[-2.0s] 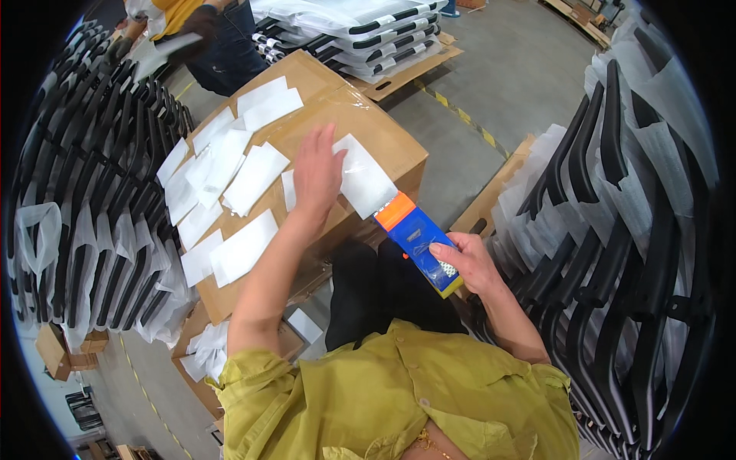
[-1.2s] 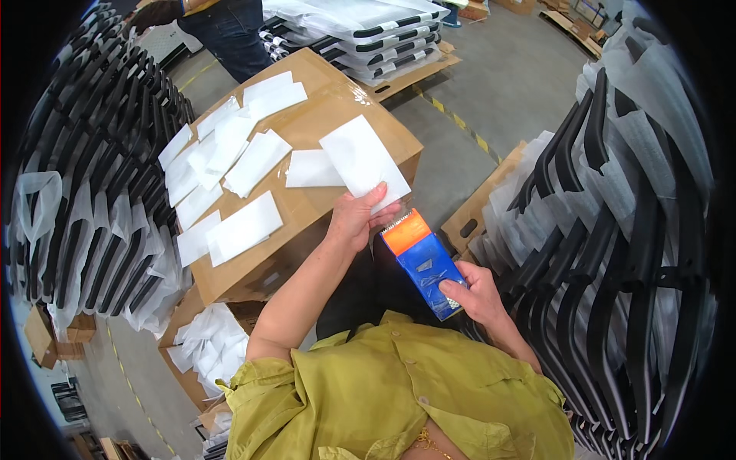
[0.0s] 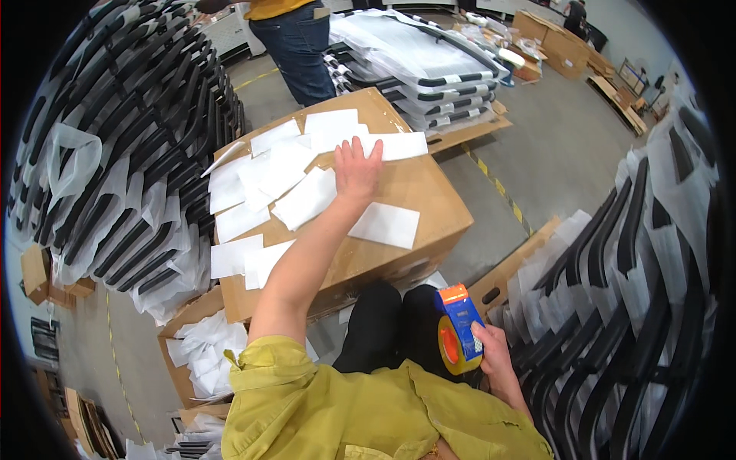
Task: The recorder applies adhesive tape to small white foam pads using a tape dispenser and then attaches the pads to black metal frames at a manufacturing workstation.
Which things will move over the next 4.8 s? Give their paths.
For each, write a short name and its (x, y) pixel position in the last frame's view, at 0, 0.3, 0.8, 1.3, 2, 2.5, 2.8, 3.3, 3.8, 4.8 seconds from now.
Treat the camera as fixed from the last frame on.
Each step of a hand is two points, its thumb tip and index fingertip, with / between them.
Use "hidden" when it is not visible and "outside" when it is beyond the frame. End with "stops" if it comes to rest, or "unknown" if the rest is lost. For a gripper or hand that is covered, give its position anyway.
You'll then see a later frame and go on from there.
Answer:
blue and orange tape dispenser: (460, 329) (453, 320) (452, 316) (453, 318) (460, 324) (460, 339) (460, 340) (460, 334) (474, 323) (435, 190)
white foam pad: (393, 146) (391, 145) (358, 135) (374, 152) stops
white foam pad: (385, 224) (385, 224) (385, 224) (385, 224) (374, 218) (378, 225) (320, 218) (346, 224) (345, 230) (340, 230)
left hand: (378, 163)/(379, 141) (381, 161)/(379, 143) (347, 151)/(342, 135) (368, 164)/(365, 161) (422, 259)/(417, 220) (399, 252)/(413, 227) (348, 232)/(357, 206) (380, 236)/(379, 217) (383, 244)/(373, 220) (376, 335)/(379, 325)
right hand: (475, 326)/(466, 329) (472, 318)/(463, 322) (469, 318)/(460, 321) (472, 322)/(463, 325) (476, 326)/(464, 326) (479, 336)/(466, 336) (479, 336)/(466, 335) (482, 331)/(471, 331) (488, 328)/(476, 325) (463, 198)/(476, 190)

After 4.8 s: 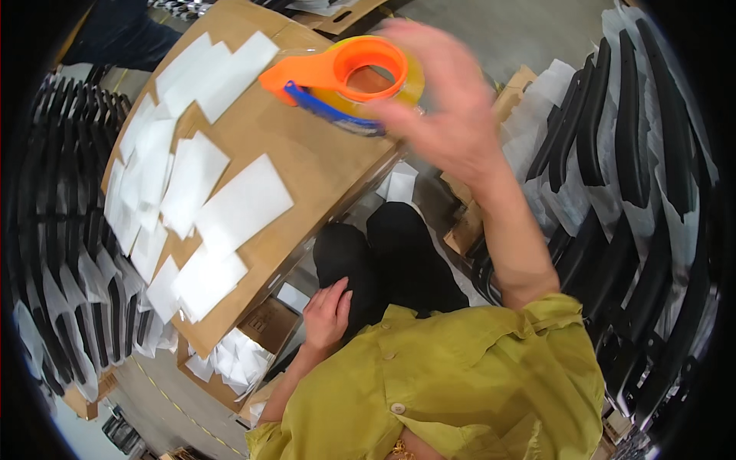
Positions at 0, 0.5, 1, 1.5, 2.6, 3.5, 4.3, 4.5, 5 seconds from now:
blue and orange tape dispenser: (345, 85) (303, 179) (303, 179) (303, 179) (354, 41) (456, 202) (425, 234) (425, 251) (431, 252)
white foam pad: hidden hidden (404, 175) (500, 98) (394, 267) (315, 158) (315, 172) stops
white foam pad: hidden hidden (395, 188) (475, 122) (380, 295) stops
left hand: (349, 296)/(347, 283) (346, 304)/(341, 293) (340, 301)/(338, 296) (353, 280)/(347, 264) (386, 292)/(379, 255) (358, 151)/(336, 116) (287, 135)/(297, 145) (248, 125)/(267, 136) (387, 258)/(380, 251)
right hand: (390, 90)/(410, 68) (407, 192)/(422, 192) (400, 181)/(408, 187) (511, 106)/(510, 102) (353, 99)/(385, 79) (490, 317)/(488, 262) (466, 345)/(459, 302) (457, 339)/(456, 308) (462, 348)/(456, 308)

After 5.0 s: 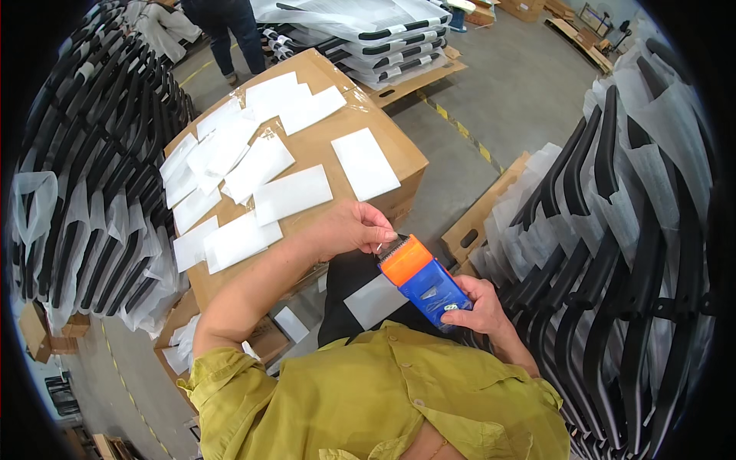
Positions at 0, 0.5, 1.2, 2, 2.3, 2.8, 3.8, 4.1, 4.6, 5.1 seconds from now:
blue and orange tape dispenser: (424, 282) (421, 272) (408, 245) (403, 237) (405, 232) (415, 226) (416, 225) (417, 221) (411, 223) (422, 249)
white foam pad: (366, 163) (366, 163) (369, 166) (365, 162) (362, 165) (351, 169) (357, 159) (342, 167) (343, 164) (366, 181)
left hand: (396, 231)/(390, 236) (394, 227)/(388, 229) (365, 140)/(360, 138) (329, 136)/(330, 114) (307, 161)/(310, 134) (228, 246)/(236, 227) (209, 301)/(201, 297) (211, 297)/(193, 298) (184, 302)/(179, 304) (384, 196)/(399, 206)
right hand: (443, 319)/(440, 291) (436, 313)/(435, 289) (422, 263)/(420, 256) (410, 240)/(408, 241) (409, 241)/(407, 239) (412, 239)/(405, 233) (413, 236)/(409, 232) (412, 232)/(407, 228) (407, 234)/(404, 228) (431, 268)/(427, 257)

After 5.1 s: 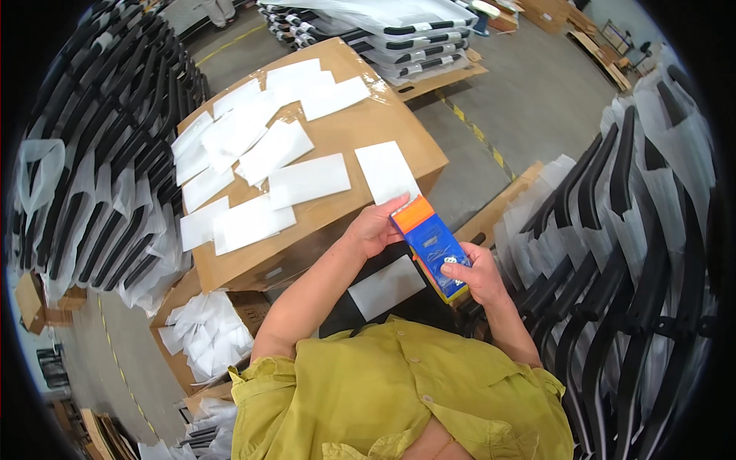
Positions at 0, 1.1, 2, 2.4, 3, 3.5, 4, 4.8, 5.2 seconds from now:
blue and orange tape dispenser: (432, 247) (439, 275) (447, 268) (465, 267) (477, 262) (459, 277) (444, 289) (440, 281) (436, 262)
white foam pad: (386, 174) (497, 309) (366, 131) stops
white foam pad: (386, 287) (386, 287) (386, 287) (386, 287) (384, 184) stops
left hand: (403, 190)/(416, 202) (449, 297)/(463, 286) (363, 140)/(341, 131) (399, 233)/(392, 218) (369, 166)/(358, 160) (441, 221)/(436, 230) (420, 240)/(420, 249) (406, 216)/(404, 219) (385, 156)/(382, 153)
right hand: (444, 266)/(440, 255) (460, 281)/(448, 279) (460, 272)/(451, 270) (479, 277)/(469, 270) (493, 274)/(483, 262) (478, 312)/(467, 291) (463, 328)/(457, 303) (459, 320)/(454, 301) (449, 290)/(443, 279)

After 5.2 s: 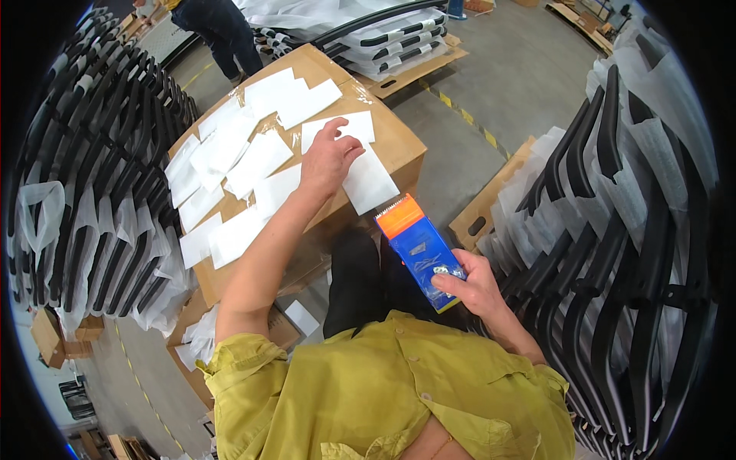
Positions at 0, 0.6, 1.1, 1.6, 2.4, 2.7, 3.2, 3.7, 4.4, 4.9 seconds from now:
blue and orange tape dispenser: (421, 252) (419, 247) (422, 271) (431, 242) (434, 262) (442, 261) (452, 241) (452, 226) (466, 262) (458, 318)
white foam pad: (367, 178) (363, 177) (368, 177) (507, 348) (379, 152) stops
white foam pad: hidden hidden hidden hidden hidden hidden hidden hidden (369, 302) (386, 295)
left hand: (360, 153)/(357, 150) (345, 199)/(347, 215) (382, 192)/(386, 190) (452, 305)/(466, 295) (384, 170)/(360, 150) (365, 212)/(355, 196) (327, 290)/(331, 289) (333, 276)/(336, 275) (337, 318)/(342, 307) (406, 279)/(416, 283)
right hand: (436, 278)/(432, 268) (433, 263)/(429, 259) (437, 298)/(435, 288) (449, 260)/(435, 260) (451, 262)/(440, 257) (459, 272)/(450, 262) (457, 250)/(463, 247) (452, 229)/(463, 233) (478, 283)/(475, 269) (476, 351)/(475, 330)

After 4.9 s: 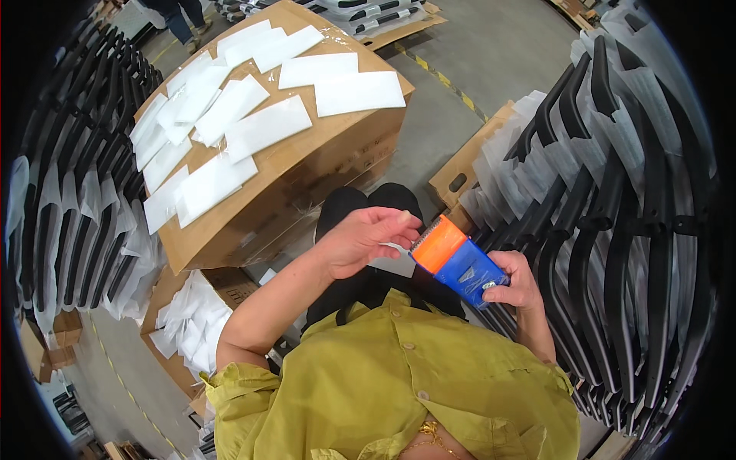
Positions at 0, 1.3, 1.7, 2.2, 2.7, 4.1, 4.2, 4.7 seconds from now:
blue and orange tape dispenser: (460, 262) (443, 287) (435, 281) (446, 280) (446, 278) (426, 237) (424, 241) (441, 211)
white foam pad: (393, 260) (393, 260) (393, 260) (382, 247) (381, 252) (272, 154) (335, 184) (296, 8)
left hand: (402, 215)/(411, 224) (394, 260)/(395, 265) (391, 254)/(387, 258) (362, 242)/(355, 241) (370, 274)/(376, 281) (288, 163)/(306, 158) (358, 206)/(357, 190) (279, 46)/(262, 19)
right hand: (485, 297)/(479, 275) (469, 312)/(463, 295) (460, 305)/(454, 288) (467, 300)/(466, 288) (464, 294)/(462, 280) (455, 265)/(448, 253) (453, 245)/(437, 240) (463, 221)/(444, 212)

